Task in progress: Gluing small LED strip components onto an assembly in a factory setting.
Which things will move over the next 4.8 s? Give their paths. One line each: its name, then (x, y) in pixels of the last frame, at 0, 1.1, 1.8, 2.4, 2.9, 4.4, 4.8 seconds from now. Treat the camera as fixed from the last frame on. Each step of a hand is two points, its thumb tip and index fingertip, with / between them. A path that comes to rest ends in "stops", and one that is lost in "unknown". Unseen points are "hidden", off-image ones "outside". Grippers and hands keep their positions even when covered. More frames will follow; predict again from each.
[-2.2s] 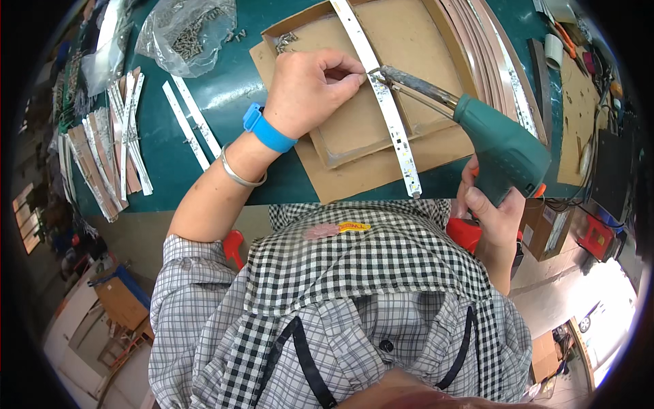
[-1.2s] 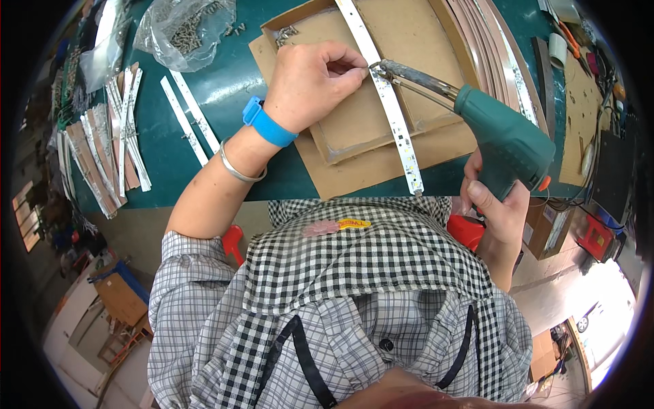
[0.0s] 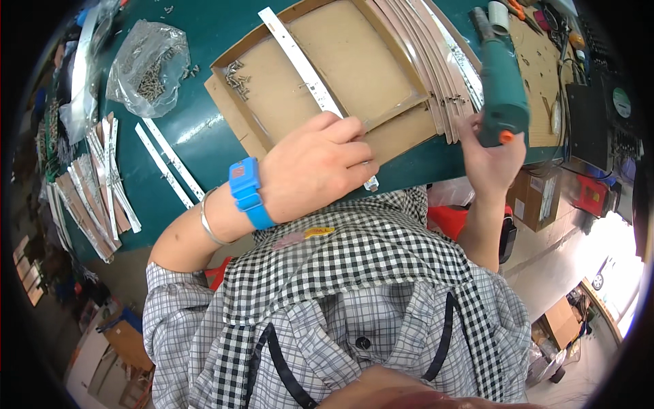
green soldering gun: (502, 90) (521, 97) (533, 117) (409, 97) (412, 108) (441, 90) (444, 87)
white LED strip: (320, 94) (172, 178) hidden hidden hidden hidden hidden
white LED strip: hidden (426, 48) (362, 89) stops
white LED strip: hidden hidden (432, 62) (297, 109) (293, 112) (304, 104) (302, 100)
left hand: (344, 182)/(369, 167) (205, 227)/(213, 218) (242, 78)/(240, 73) (245, 95)/(245, 87) (285, 116)/(291, 107) (296, 105)/(297, 95) (289, 110)/(287, 95)
right hand: (461, 119)/(487, 100) (454, 136)/(493, 100) (467, 129)/(496, 111) (368, 155)/(384, 138) (369, 167)/(385, 136) (388, 146)/(406, 119) (392, 141)/(405, 133)

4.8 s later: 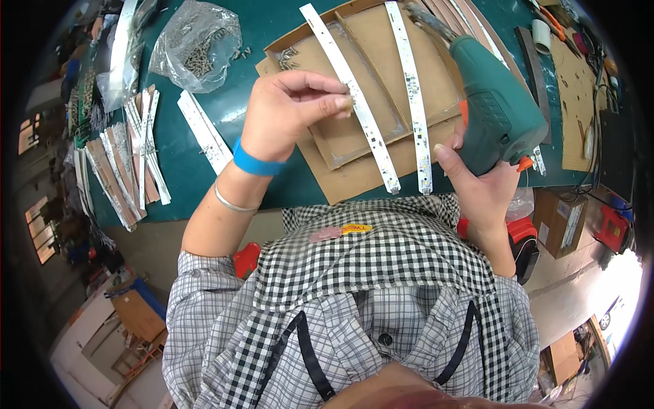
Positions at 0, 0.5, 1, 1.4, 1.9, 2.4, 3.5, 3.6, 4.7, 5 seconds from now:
green soldering gun: (490, 97) (486, 84) (482, 87) (489, 87) (490, 88) (494, 108) (496, 102) (503, 100) (505, 111) (473, 94)
white LED strip: (414, 94) (414, 94) (414, 94) (414, 94) (414, 94) (414, 94) (414, 94) (414, 94) (410, 80) (379, 84)
white LED strip: (357, 96) (357, 96) (357, 96) (357, 96) (357, 96) (357, 96) (357, 96) (357, 96) (234, 138) (200, 158)
left hand: (342, 102)/(340, 87) (392, 142)/(387, 112) (351, 126)/(353, 118) (334, 85)/(333, 77) (334, 84)/(335, 77) (337, 87)/(337, 79) (339, 85)/(338, 78) (339, 85)/(338, 78) (271, 211)/(280, 184) (225, 188)/(226, 175)
right hand: (438, 143)/(451, 138) (408, 154)/(427, 101) (413, 135)/(428, 126) (429, 136)/(444, 128) (430, 136)/(446, 130) (461, 170)/(476, 120) (464, 166)/(474, 119) (469, 166)/(479, 112) (438, 161)/(473, 112) (420, 150)/(439, 107)

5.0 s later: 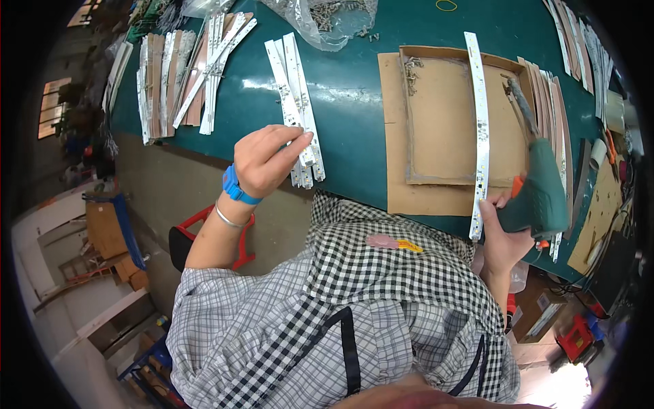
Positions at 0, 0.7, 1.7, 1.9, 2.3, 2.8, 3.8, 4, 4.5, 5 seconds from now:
green soldering gun: (542, 179) (518, 157) (545, 188) (550, 186) (547, 163) (528, 164) (507, 180) (506, 179) (505, 180) (537, 194)
white LED strip: (482, 134) (473, 124) stops
left hand: (293, 147)/(308, 135) (325, 134)/(341, 126) (417, 81)/(415, 79) (448, 101)/(443, 97) (490, 153)/(491, 151) (485, 185)/(488, 169) (448, 104)/(453, 100) (452, 105)/(457, 100) (451, 105)/(458, 101) (455, 116)/(460, 115)
right hand: (482, 201)/(513, 175) (478, 186)/(495, 172) (499, 202)/(526, 185) (500, 203)/(528, 183) (496, 182)/(510, 169) (479, 187)/(500, 169) (471, 203)/(496, 179) (471, 203)/(497, 179) (471, 204)/(497, 178) (494, 214)/(512, 195)

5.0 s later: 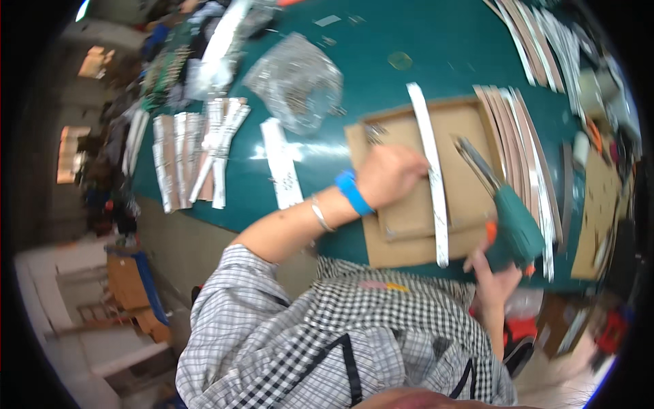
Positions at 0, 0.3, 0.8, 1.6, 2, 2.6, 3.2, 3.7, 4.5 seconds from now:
green soldering gun: (514, 220) (525, 216) (518, 221) (510, 221) (507, 222) (523, 218) (579, 223) (523, 186) (541, 182)
white LED strip: (433, 172) (433, 172) (433, 172) (433, 172) (433, 172) (433, 172) (430, 172) (287, 173) (246, 190)
left hand: (421, 170)/(424, 168) (421, 168)/(423, 163) (421, 166)/(422, 161) (418, 164)/(419, 159) (419, 164)/(419, 159) (420, 164)/(421, 157) (431, 252)/(434, 246) (312, 240)/(334, 234) (262, 227)/(273, 222)
right hand: (473, 251)/(490, 228) (492, 255)/(508, 222) (485, 261)/(504, 224) (477, 260)/(491, 234) (475, 261)/(488, 237) (488, 260)/(503, 223) (536, 240)/(562, 225) (511, 217)/(539, 194) (520, 215)/(540, 197)

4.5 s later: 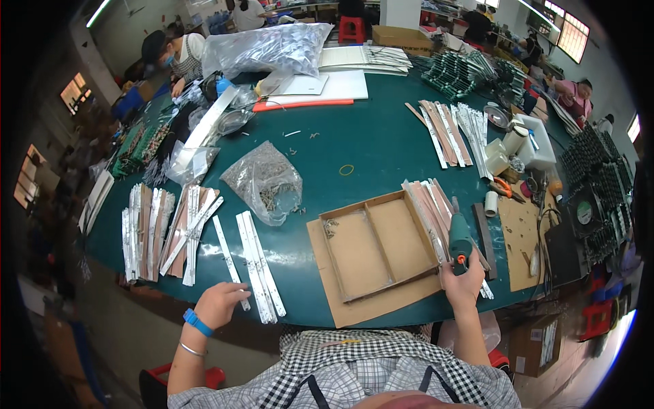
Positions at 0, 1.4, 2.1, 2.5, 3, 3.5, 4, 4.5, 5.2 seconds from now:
green soldering gun: (459, 235) (420, 262) (420, 262) (431, 256) (428, 244) (442, 242) (439, 242) (440, 256) (443, 265)
white LED strip: (230, 262) (238, 251) stops
white LED strip: (433, 225) (370, 252) stops
left hand: (236, 300)/(247, 295) (335, 226)/(335, 226) (333, 231)/(336, 226) (360, 250)/(361, 245) (383, 276)/(382, 267) (390, 282)/(390, 273) (382, 286)/(386, 281) (358, 248)/(359, 244) (358, 250)/(361, 244)
right hand: (449, 263)/(461, 245) (402, 290)/(414, 272) (402, 289)/(412, 271) (408, 285)/(415, 275) (398, 277)/(407, 270) (398, 277)/(410, 260) (395, 284)/(415, 251) (411, 292)/(422, 268) (423, 299)/(434, 272)

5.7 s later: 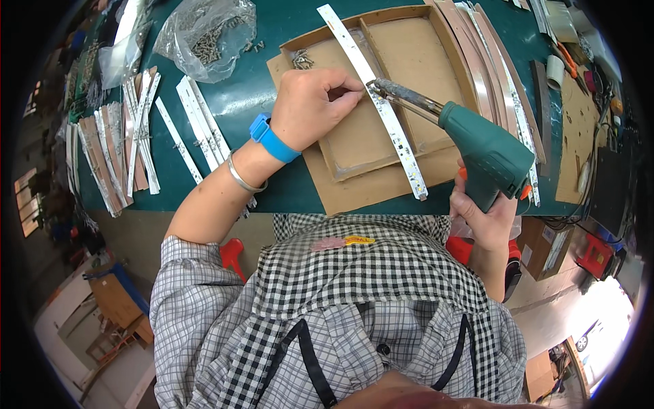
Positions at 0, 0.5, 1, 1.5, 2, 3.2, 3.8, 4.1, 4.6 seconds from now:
green soldering gun: (482, 145) (484, 146) (557, 151) (515, 120) (505, 118) (463, 147) (491, 141) (494, 140) (504, 142)
white LED strip: (379, 99) (379, 99) (379, 99) (380, 98) (240, 134) hidden hidden hidden hidden
left hand: (356, 92)/(355, 85) (358, 92)/(357, 85) (348, 93)/(348, 82) (403, 184)/(422, 171) (281, 221)/(291, 208) (296, 60)/(304, 58) (314, 75)/(316, 74) (314, 83)/(314, 76) (316, 82)/(316, 74)
right hand: (451, 195)/(465, 156) (452, 196)/(466, 161) (512, 195)/(528, 146) (494, 151)/(524, 129) (498, 149)/(520, 121) (428, 178)/(443, 166) (447, 172)/(466, 151) (449, 169)/(472, 144) (455, 169)/(479, 143)

